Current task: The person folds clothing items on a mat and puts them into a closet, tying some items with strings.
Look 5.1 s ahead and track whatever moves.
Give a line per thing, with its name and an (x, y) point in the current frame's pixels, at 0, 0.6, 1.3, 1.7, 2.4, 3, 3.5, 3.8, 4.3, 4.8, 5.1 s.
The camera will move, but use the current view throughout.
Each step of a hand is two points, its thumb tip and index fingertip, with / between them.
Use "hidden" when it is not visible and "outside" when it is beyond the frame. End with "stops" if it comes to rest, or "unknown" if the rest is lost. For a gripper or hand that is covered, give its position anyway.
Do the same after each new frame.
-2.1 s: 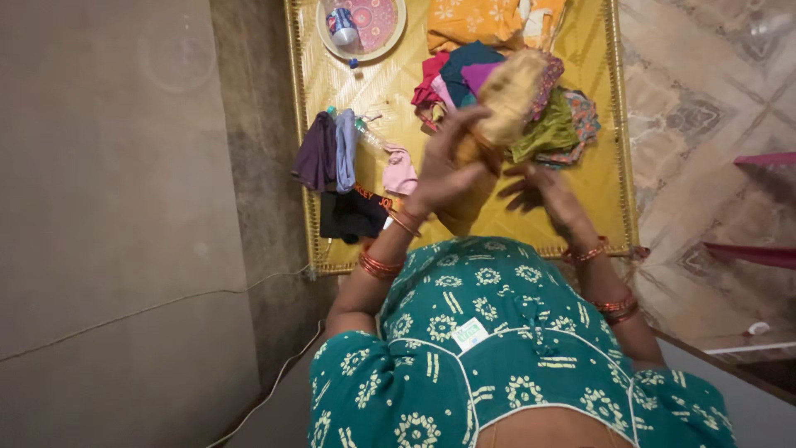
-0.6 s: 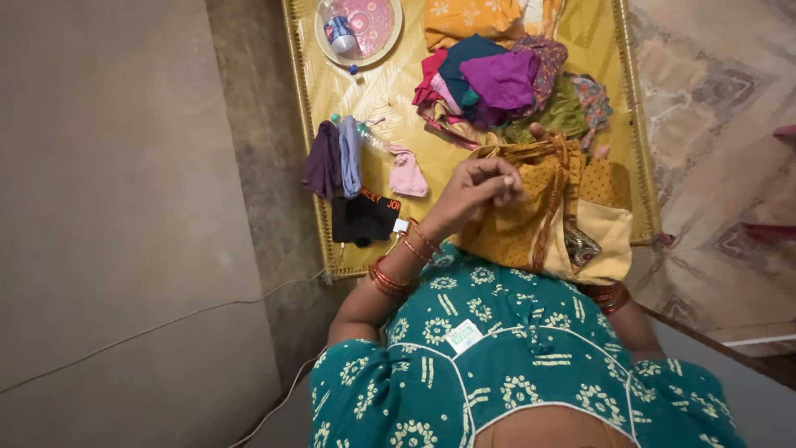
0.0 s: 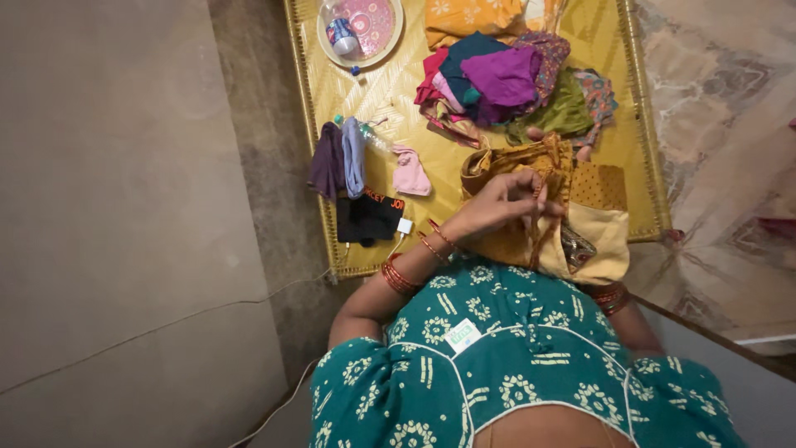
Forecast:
mustard yellow dotted blouse: (553, 214) (563, 214) (558, 221) (559, 227) (530, 267) (526, 283) (521, 289) (520, 278) (516, 278) (518, 266) (519, 267)
left hand: (541, 203)/(542, 200) (556, 223)/(551, 213) (531, 171)/(530, 161) (533, 164)/(526, 156) (481, 230)/(480, 229) (498, 212)/(488, 211) (491, 262)/(480, 263) (489, 276)/(475, 286) (479, 240)/(471, 257) (481, 237)/(488, 246) (495, 259)/(507, 253)
right hand: (554, 238)/(552, 210) (585, 228)/(558, 209) (603, 205)/(555, 191) (601, 151)/(537, 146) (565, 190)/(510, 214) (486, 258)/(480, 266) (490, 248)/(492, 240) (501, 229)/(519, 226) (500, 252)/(504, 252) (522, 226)/(519, 212) (524, 223)/(523, 219)

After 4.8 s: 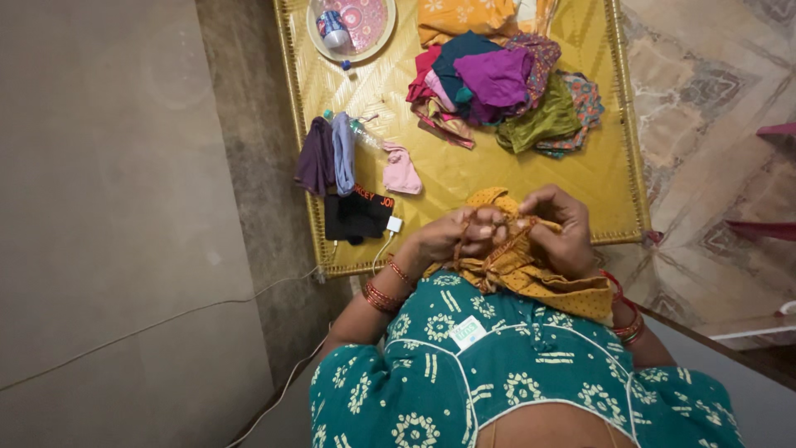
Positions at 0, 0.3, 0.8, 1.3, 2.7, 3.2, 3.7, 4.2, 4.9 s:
left hand: (487, 231)/(493, 241) (499, 254)/(511, 249) (498, 263)/(507, 268) (483, 224)/(481, 251) (501, 203)/(509, 190) (496, 236)/(500, 232) (487, 242)/(497, 235) (485, 238)/(483, 232) (492, 236)/(490, 214)
right hand: (528, 222)/(526, 208) (530, 219)/(529, 215) (519, 215)/(522, 200) (530, 234)/(526, 225) (487, 238)/(473, 231) (511, 214)/(493, 213) (513, 214)/(496, 205) (514, 212)/(498, 201) (514, 205)/(499, 210)

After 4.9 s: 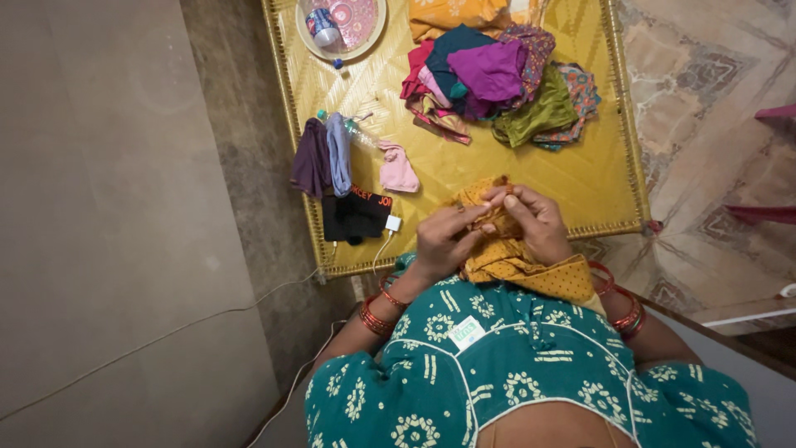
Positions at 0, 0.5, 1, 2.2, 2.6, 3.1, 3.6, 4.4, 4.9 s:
mustard yellow dotted blouse: (507, 249) (503, 248) (503, 257) (499, 243) (498, 242) (549, 242) (564, 192) outside outside
left hand: (489, 229)/(486, 207) (468, 231)/(464, 231) (478, 231)/(478, 233) (466, 207)/(447, 220) (465, 218)/(456, 198) (479, 231)/(495, 206) (523, 235)/(529, 205) (677, 319)/(686, 302) outside
right hand: (511, 197)/(496, 202) (496, 214)/(498, 205) (481, 238)/(489, 233) (508, 274)/(526, 272) (511, 271)/(526, 267) (570, 193)/(557, 196) (593, 234)/(591, 196) outside outside

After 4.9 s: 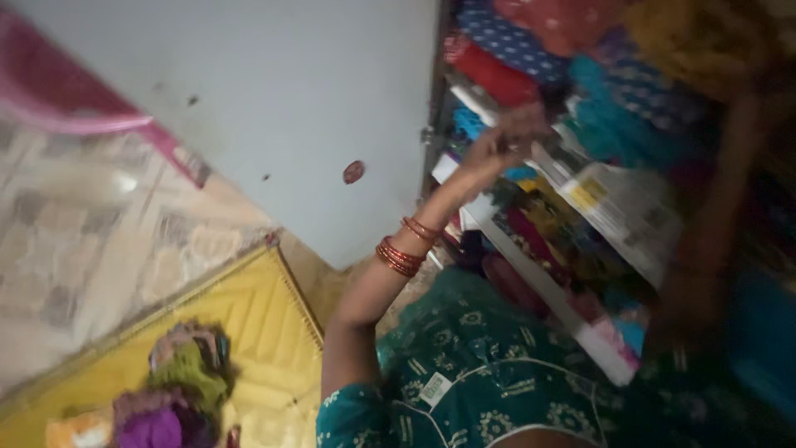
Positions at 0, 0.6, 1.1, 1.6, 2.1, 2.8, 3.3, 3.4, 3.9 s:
olive green blouse: (189, 373) (189, 373) (189, 373) (189, 373) (194, 378) (180, 393) outside outside outside
left hand: (533, 157)/(537, 107) (375, 270)/(379, 249) (338, 429)/(336, 418) (329, 428)/(327, 420) (317, 433)/(315, 427) (303, 422)/(303, 417) (287, 433)/(287, 424) (296, 438)/(298, 425) (321, 423)/(325, 406)
right hand: (721, 129)/(742, 110) (404, 265)/(392, 254) (338, 414)/(316, 409) (330, 362)/(319, 356) (248, 335)/(238, 327) (223, 356)/(222, 353) (305, 425)/(290, 428) outside (294, 380)/(279, 380)

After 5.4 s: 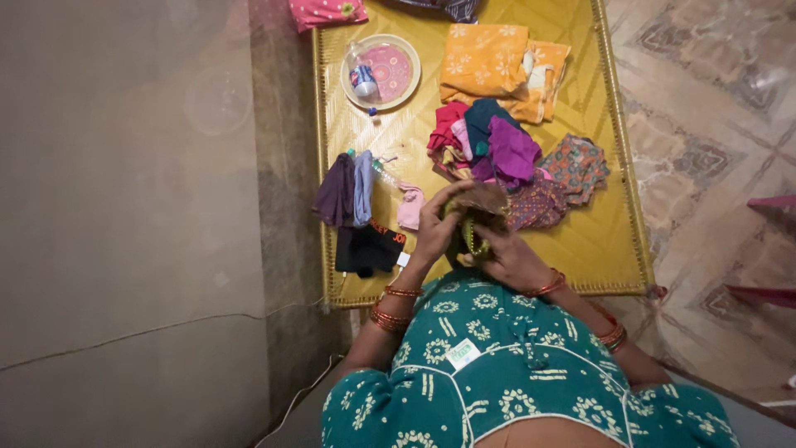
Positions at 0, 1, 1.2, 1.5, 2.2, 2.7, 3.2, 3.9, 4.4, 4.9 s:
olive green blouse: (475, 221) (487, 203) (480, 208) (489, 222) (475, 234) (434, 227) (483, 206) (501, 216) (500, 215) (513, 225)
left hand: (463, 211)/(469, 183) (435, 192)/(454, 185) (438, 202)/(423, 180) (484, 225)/(484, 199) (472, 233)/(464, 225) (392, 189)/(385, 184) (413, 194)/(399, 150) (467, 214)/(461, 155) (483, 214)/(485, 204) (483, 201)/(483, 213)
right hand: (472, 259)/(469, 222) (512, 212)/(514, 187) (503, 217)/(507, 197) (493, 230)/(488, 217) (473, 244)/(467, 229) (490, 232)/(488, 220) (553, 221)/(536, 210) (510, 211)/(504, 169) (519, 197)/(517, 206) (536, 186)/(528, 197)

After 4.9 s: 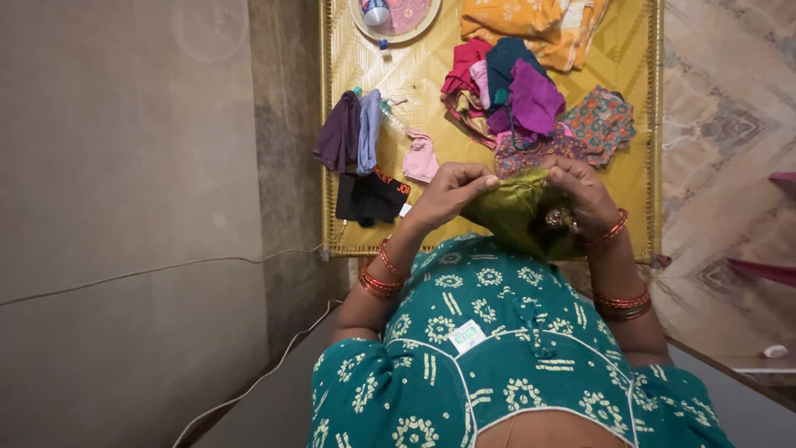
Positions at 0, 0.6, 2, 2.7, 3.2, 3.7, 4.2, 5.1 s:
olive green blouse: (522, 212) (514, 210) (497, 194) (518, 235) (505, 210) (496, 220) (499, 218) (504, 228)
left hand: (494, 181)/(492, 194) (493, 193)/(495, 190) (441, 157)/(437, 157) (472, 251)/(470, 236) (487, 208)/(486, 184) (494, 226)/(496, 214) (462, 202)/(457, 191) (435, 189)/(428, 183)
right hand: (553, 171)/(543, 181) (533, 197)/(537, 181) (526, 211)/(541, 185) (525, 221)/(527, 198) (520, 222)/(511, 198) (512, 234)/(500, 204) (544, 231)/(530, 199) (552, 228)/(550, 221)

